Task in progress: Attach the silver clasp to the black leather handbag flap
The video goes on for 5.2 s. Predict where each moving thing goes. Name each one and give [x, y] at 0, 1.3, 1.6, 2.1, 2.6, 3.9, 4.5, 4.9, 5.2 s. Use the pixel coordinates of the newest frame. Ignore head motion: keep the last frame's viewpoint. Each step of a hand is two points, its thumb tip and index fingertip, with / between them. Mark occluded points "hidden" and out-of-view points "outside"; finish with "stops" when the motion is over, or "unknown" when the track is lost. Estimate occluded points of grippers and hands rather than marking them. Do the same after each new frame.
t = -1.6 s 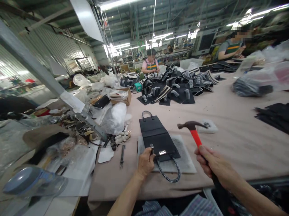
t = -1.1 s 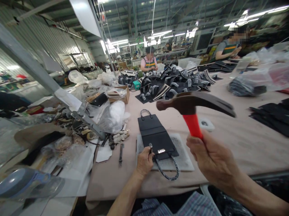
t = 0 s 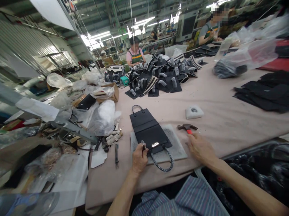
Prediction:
wide two-prong metal punch: [144, 146] [127, 142] stops
metal punch with white tape: [116, 155] [116, 155] [116, 155] [116, 155] [116, 155] [116, 155] [119, 147] [138, 140] [134, 138]
left hand: [145, 149]/[146, 146] [149, 150]/[151, 150] [145, 152]/[149, 152] [144, 157]/[151, 154] [143, 157]/[150, 154] [117, 154]/[114, 157] [122, 146]/[121, 147] [138, 139]/[137, 139] [139, 137]/[131, 138]
right hand: [185, 141]/[185, 139] [161, 144]/[159, 146] [165, 142]/[161, 145] [172, 150]/[164, 152] [163, 155]/[158, 146] [158, 151]/[155, 142] [171, 139]/[172, 133] [171, 141]/[172, 134] [170, 146]/[165, 140]

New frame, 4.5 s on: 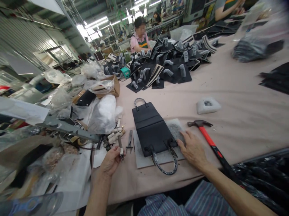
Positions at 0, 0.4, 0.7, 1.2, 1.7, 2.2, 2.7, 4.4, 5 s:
metal punch with white tape: [121, 148] [142, 140] [137, 137] [143, 151] [147, 157] [143, 142] [145, 144] [150, 141] [150, 139]
left hand: [123, 148]/[122, 148] [141, 140]/[140, 140] [142, 138]/[133, 137] [146, 150]/[136, 149] [155, 165]/[153, 158] [149, 144]/[147, 141] [151, 145]/[150, 142] [154, 146]/[155, 144] [153, 146]/[154, 145]
right hand: [180, 139]/[181, 131] [180, 140]/[180, 133] [179, 146]/[173, 140] [160, 167]/[156, 160] [159, 172]/[161, 175] [175, 140]/[175, 136] [175, 141]/[174, 137] unknown

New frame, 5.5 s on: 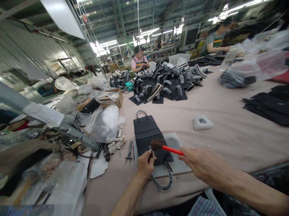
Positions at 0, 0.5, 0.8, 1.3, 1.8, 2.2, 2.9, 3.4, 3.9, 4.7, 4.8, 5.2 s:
red-handled claw hammer: [186, 155] [208, 158] [209, 159] [209, 159] [209, 159] [209, 159] [209, 159] [209, 159] [209, 159] [210, 163] [209, 161] [189, 154]
metal punch with white tape: [151, 153] [151, 150] [151, 150] [146, 150] [148, 151] [148, 151] [150, 148] [149, 147] [153, 149] stops
left hand: [153, 156]/[155, 155] [154, 155]/[154, 151] [154, 155]/[155, 152] [151, 153]/[151, 151] [153, 153]/[153, 151] [153, 152]/[154, 150] [155, 151]/[156, 150] [154, 150]/[155, 149] [156, 152]/[157, 151] [156, 153]/[158, 152] stops
right hand: [179, 153]/[185, 159] [201, 152]/[202, 155] [172, 156]/[165, 149] [171, 157]/[165, 148] [171, 157]/[164, 147] [171, 157]/[164, 147] [172, 157]/[165, 148] [171, 157]/[165, 148] [171, 157]/[165, 148] [203, 159]/[206, 162] [202, 152]/[203, 158] [184, 150]/[191, 155]

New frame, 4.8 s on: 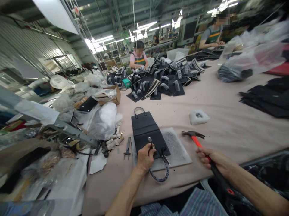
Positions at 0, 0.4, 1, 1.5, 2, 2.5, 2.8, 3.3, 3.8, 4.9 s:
red-handled claw hammer: [204, 153] [183, 147] [193, 139] [172, 144] [170, 144] stops
metal punch with white tape: [151, 143] [150, 143] [152, 143] [152, 143] [135, 137] [124, 147] [128, 146] [135, 140] [118, 142] hidden
left hand: [153, 149]/[155, 147] [153, 149]/[155, 148] [153, 149]/[155, 148] [153, 149]/[155, 147] [140, 138]/[140, 139] [129, 148]/[128, 148] [133, 146]/[132, 146] [140, 142]/[138, 141] [123, 142]/[121, 143] [120, 149]/[121, 150]
right hand: [197, 145]/[198, 150] [178, 143]/[185, 148] [180, 136]/[185, 143] [166, 142]/[167, 143] [164, 142]/[165, 142] [164, 143]/[166, 142] stops

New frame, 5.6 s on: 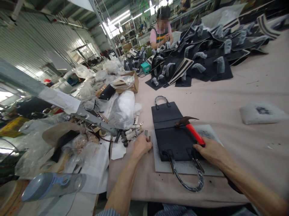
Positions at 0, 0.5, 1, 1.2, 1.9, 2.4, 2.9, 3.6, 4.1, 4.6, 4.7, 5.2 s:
red-handled claw hammer: [205, 147] [206, 147] [205, 146] [208, 147] [208, 147] [207, 146] [208, 147] [213, 146] [240, 167] [275, 160] [275, 172] [250, 157]
thin metal hole punch: hidden hidden [142, 129] [164, 135] [175, 141] [177, 143] [176, 142] [180, 147] stops
left hand: [149, 143]/[149, 143] [141, 141]/[140, 142] [145, 132]/[145, 135] [166, 136]/[161, 135] [178, 143]/[174, 142] [181, 143]/[175, 144] [181, 143]/[177, 144] [183, 148]/[185, 150] stops
right hand: [196, 143]/[199, 146] [195, 143]/[198, 145] [197, 143]/[199, 143] [198, 144]/[200, 144] [197, 143]/[200, 143] [197, 143]/[200, 143] [198, 143]/[200, 144] [202, 138]/[202, 146] [226, 161]/[234, 169] [245, 159]/[249, 170] [246, 162]/[248, 172] [242, 151]/[245, 164]

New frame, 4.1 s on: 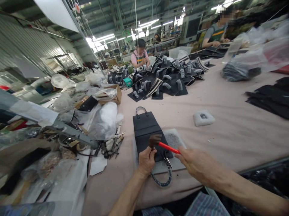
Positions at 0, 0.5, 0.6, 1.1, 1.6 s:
red-handled claw hammer: [183, 154] [192, 144] [193, 152] [195, 149] [205, 150]
right hand: [177, 152]/[182, 157] [181, 147]/[186, 155] [182, 149]/[186, 157] [192, 146]/[195, 155] [163, 158]/[158, 151]

